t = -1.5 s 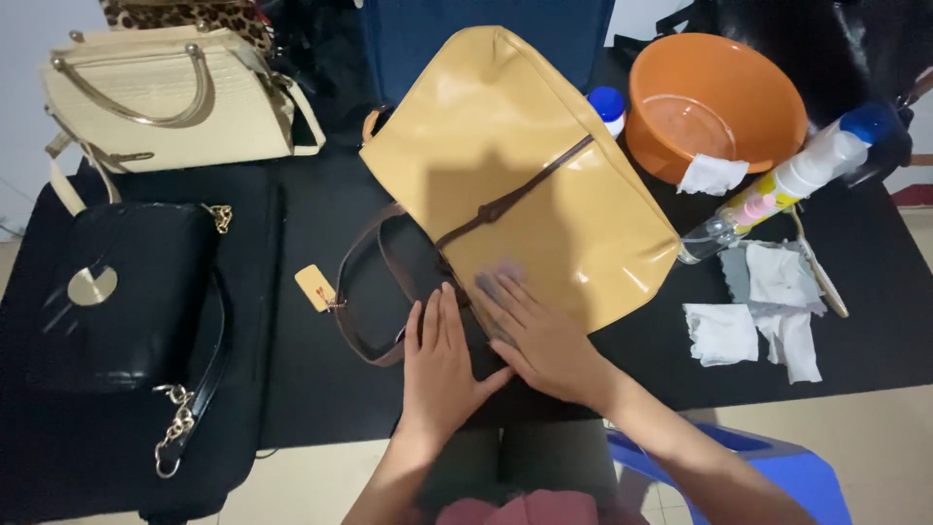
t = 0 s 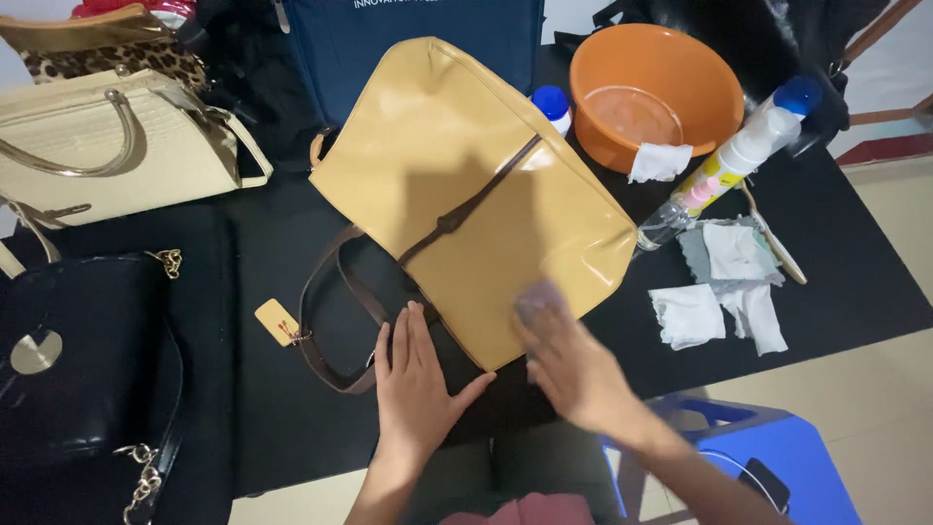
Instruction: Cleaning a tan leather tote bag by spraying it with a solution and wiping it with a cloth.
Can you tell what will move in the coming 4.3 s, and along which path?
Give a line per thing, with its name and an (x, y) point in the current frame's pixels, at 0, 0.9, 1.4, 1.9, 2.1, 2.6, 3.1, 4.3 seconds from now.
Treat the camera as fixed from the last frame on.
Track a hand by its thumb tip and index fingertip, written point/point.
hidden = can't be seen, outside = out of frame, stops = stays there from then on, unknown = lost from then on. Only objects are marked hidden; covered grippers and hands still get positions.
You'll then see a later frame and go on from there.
grey and pink cloth: (539, 308) (466, 264) (580, 243) (578, 291) (543, 321) (587, 295) (494, 327) (856, 255)
right hand: (529, 355)/(520, 305) (427, 301)/(437, 250) (576, 286)/(560, 245) (539, 319)/(553, 290) (513, 352)/(533, 315) (559, 321)/(575, 296) (499, 367)/(487, 318) (930, 245)/(871, 210)

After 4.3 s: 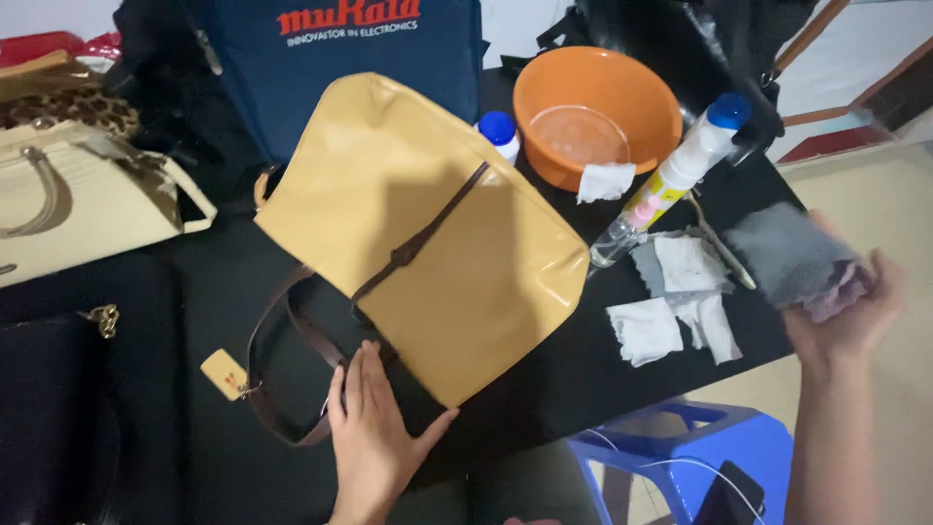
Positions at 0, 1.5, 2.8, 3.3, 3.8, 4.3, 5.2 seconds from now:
tan leather tote bag: (423, 239) (437, 248) (440, 280) (429, 294) stops
grey and pink cloth: (797, 262) (693, 266) stops
small white cloth: (605, 182) (605, 182) (605, 182) (604, 180) (572, 131) (571, 149) (571, 143)
left hand: (455, 410)/(371, 346) (458, 165)/(455, 138) (493, 157)/(466, 142) (470, 193)/(474, 175) (302, 273)/(270, 198) (344, 452)/(325, 418) (385, 441)/(371, 414)
right hand: (858, 255)/(805, 222) (766, 339)/(753, 314) (745, 257)/(746, 234) (610, 170)/(609, 162) (577, 109)/(584, 110) (570, 155)/(568, 144) (572, 144)/(575, 139)

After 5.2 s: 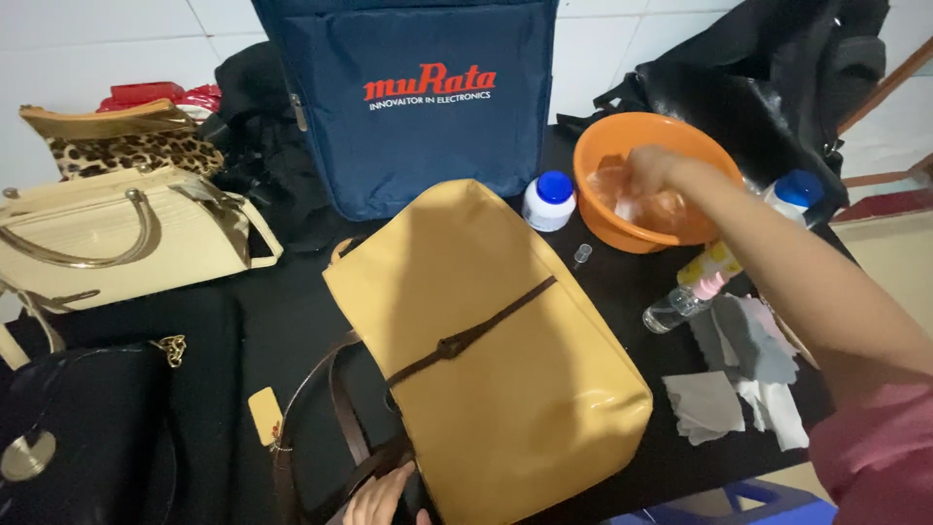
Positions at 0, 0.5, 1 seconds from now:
small white cloth: (628, 203) (660, 132) (665, 139)
left hand: (426, 495)/(411, 463) (409, 502)/(397, 472) (410, 507)/(405, 480)
right hand: (629, 204)/(632, 199) (659, 105)/(650, 117) (658, 101)/(652, 143)

